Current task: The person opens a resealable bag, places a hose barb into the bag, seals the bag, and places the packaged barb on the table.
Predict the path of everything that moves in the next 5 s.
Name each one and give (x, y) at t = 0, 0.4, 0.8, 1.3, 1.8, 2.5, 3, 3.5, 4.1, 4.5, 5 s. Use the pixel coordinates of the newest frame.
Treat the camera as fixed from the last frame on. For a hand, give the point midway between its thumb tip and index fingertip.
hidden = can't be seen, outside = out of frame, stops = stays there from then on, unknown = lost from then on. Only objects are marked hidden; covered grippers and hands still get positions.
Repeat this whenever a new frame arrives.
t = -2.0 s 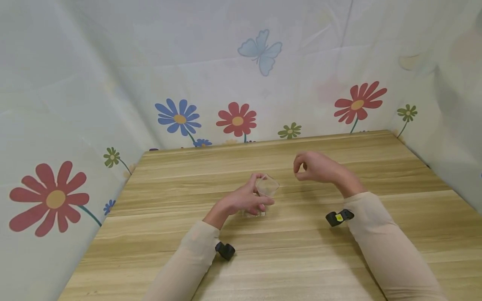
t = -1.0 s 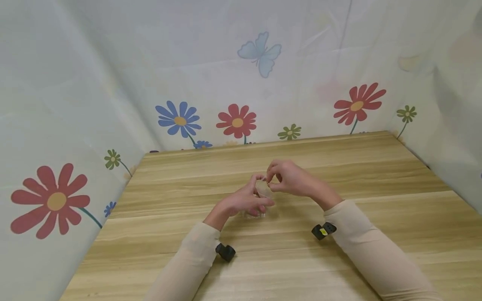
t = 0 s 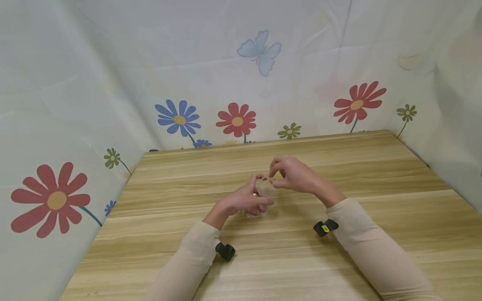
tiny metal hose barb: hidden hidden hidden hidden hidden (307, 177) (302, 174) (288, 171) (275, 180) (270, 184) (270, 185)
right hand: (266, 179) (276, 173) (289, 170) (298, 173) (300, 176) (302, 178) (297, 174) (283, 172) (272, 180) (267, 184) (266, 184)

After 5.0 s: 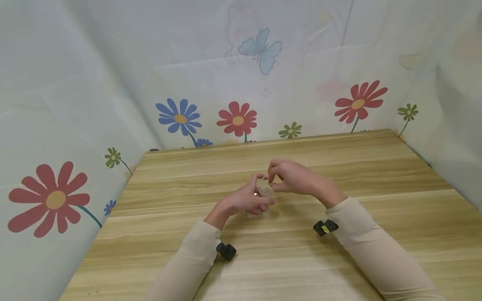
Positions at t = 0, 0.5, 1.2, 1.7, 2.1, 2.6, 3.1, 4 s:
clear resealable plastic bag: (263, 194) (262, 195) (262, 195) (261, 195) (261, 196) (263, 197) (268, 187) (269, 177)
left hand: (265, 187) (265, 187) (265, 187) (264, 186) (264, 186) (264, 187) (257, 177) (250, 165)
right hand: (266, 183) (264, 184) (264, 183) (263, 190) (265, 193) (271, 194) (274, 183) (281, 163)

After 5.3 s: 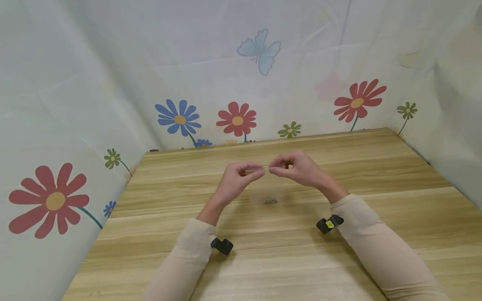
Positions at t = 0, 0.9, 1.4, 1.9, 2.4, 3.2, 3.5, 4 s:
clear resealable plastic bag: (267, 185) (267, 186) (268, 184) (269, 184) (269, 183) (270, 195) (270, 211) (267, 208)
left hand: (259, 170) (256, 170) (252, 169) (251, 169) (252, 171) (260, 178) (256, 191) (249, 184)
right hand: (265, 170) (268, 172) (272, 170) (276, 168) (275, 169) (270, 179) (275, 195) (274, 183)

